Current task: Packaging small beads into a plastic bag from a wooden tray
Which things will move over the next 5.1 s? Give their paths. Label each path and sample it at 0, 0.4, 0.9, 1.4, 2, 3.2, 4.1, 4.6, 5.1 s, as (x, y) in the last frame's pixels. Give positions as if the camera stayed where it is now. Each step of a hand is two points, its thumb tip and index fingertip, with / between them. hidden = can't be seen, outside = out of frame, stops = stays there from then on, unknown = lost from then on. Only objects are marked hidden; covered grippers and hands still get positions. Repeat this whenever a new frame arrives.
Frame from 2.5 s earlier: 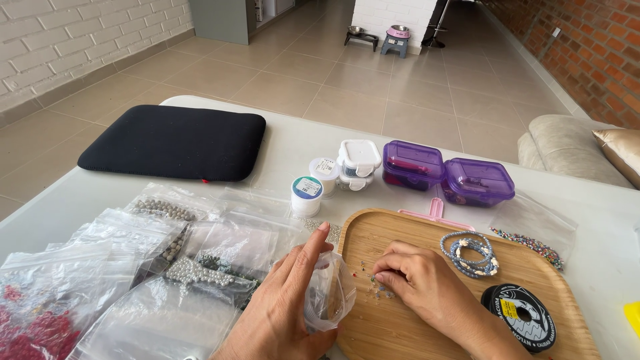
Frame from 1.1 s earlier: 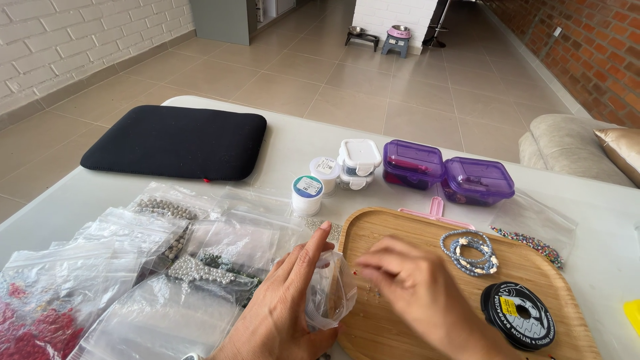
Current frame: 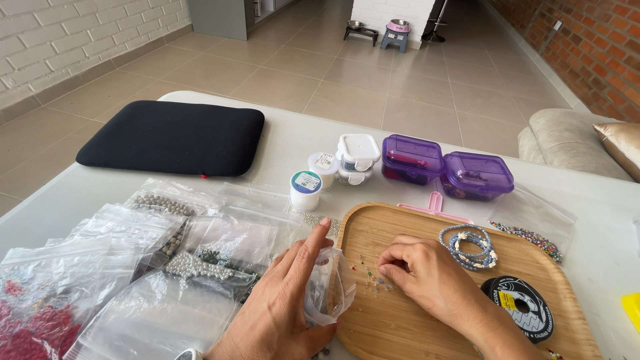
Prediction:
right hand: (382, 268)/(382, 273) (358, 274)/(349, 263) (377, 280)/(379, 281) (378, 278)/(377, 279) (384, 275)/(384, 277) (378, 278)/(378, 284) (388, 282)/(393, 291) (392, 282)/(393, 289) (351, 283)/(353, 283)

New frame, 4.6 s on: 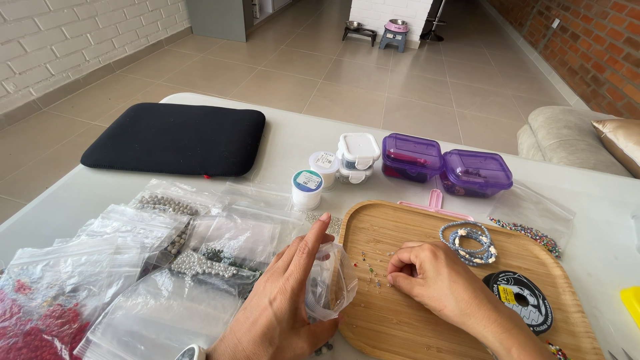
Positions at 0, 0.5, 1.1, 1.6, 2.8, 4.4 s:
small clear zip bag with a few blue beads: (331, 282) (331, 283) (331, 282) (331, 282) (329, 285) (604, 288)
left hand: (334, 320)/(323, 220) (333, 323)/(324, 219) (331, 323)/(322, 219) (334, 321)/(323, 217) (332, 323)/(321, 219) (589, 353)/(585, 307)
right hand: (393, 278)/(393, 285) (352, 278)/(353, 279) (381, 282)/(385, 288) (384, 279)/(384, 283) (362, 257)/(358, 256) outside

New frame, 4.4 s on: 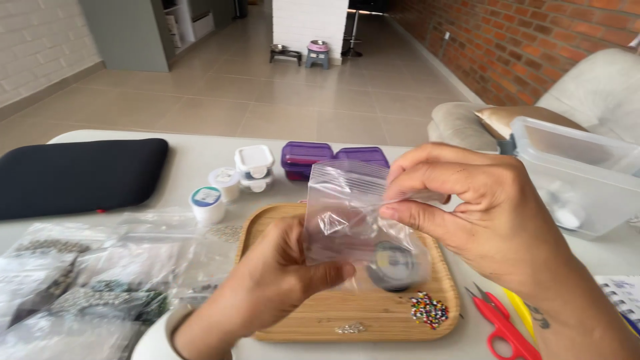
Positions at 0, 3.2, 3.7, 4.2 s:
small clear zip bag with a few blue beads: (360, 225) hidden hidden (439, 200)

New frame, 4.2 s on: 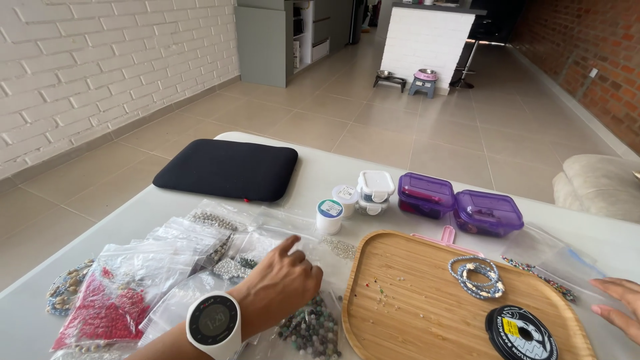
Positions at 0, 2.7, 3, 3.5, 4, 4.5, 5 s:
small clear zip bag with tiny silvery beads: (330, 250) (355, 308) (309, 258) (291, 236) (284, 229) (287, 232) (350, 235)
left hand: (308, 275)/(297, 284) (354, 341)/(358, 283) (311, 294)/(303, 172) (298, 246)/(287, 179) (291, 234)/(288, 185) (298, 242)/(285, 181) (332, 247)/(351, 186)
right hand: (592, 300)/(586, 274) (367, 346)/(362, 349) (323, 258)/(309, 265) (332, 244)/(331, 243) (325, 260)/(324, 262) (352, 237)/(360, 243) (407, 263)/(407, 264)

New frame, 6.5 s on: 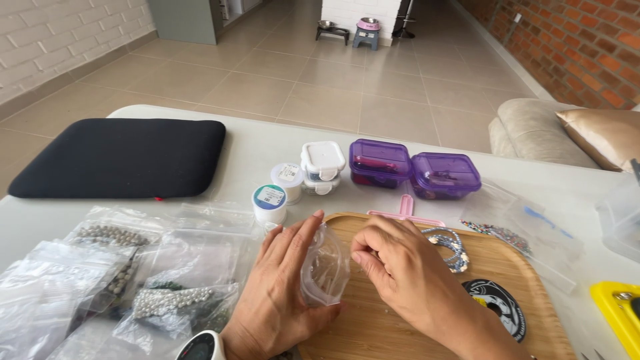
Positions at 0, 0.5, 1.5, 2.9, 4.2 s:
right hand: (352, 257)/(358, 260) (398, 287)/(398, 289) (345, 264)/(344, 265) (332, 273)/(331, 269) (355, 294)/(362, 300)

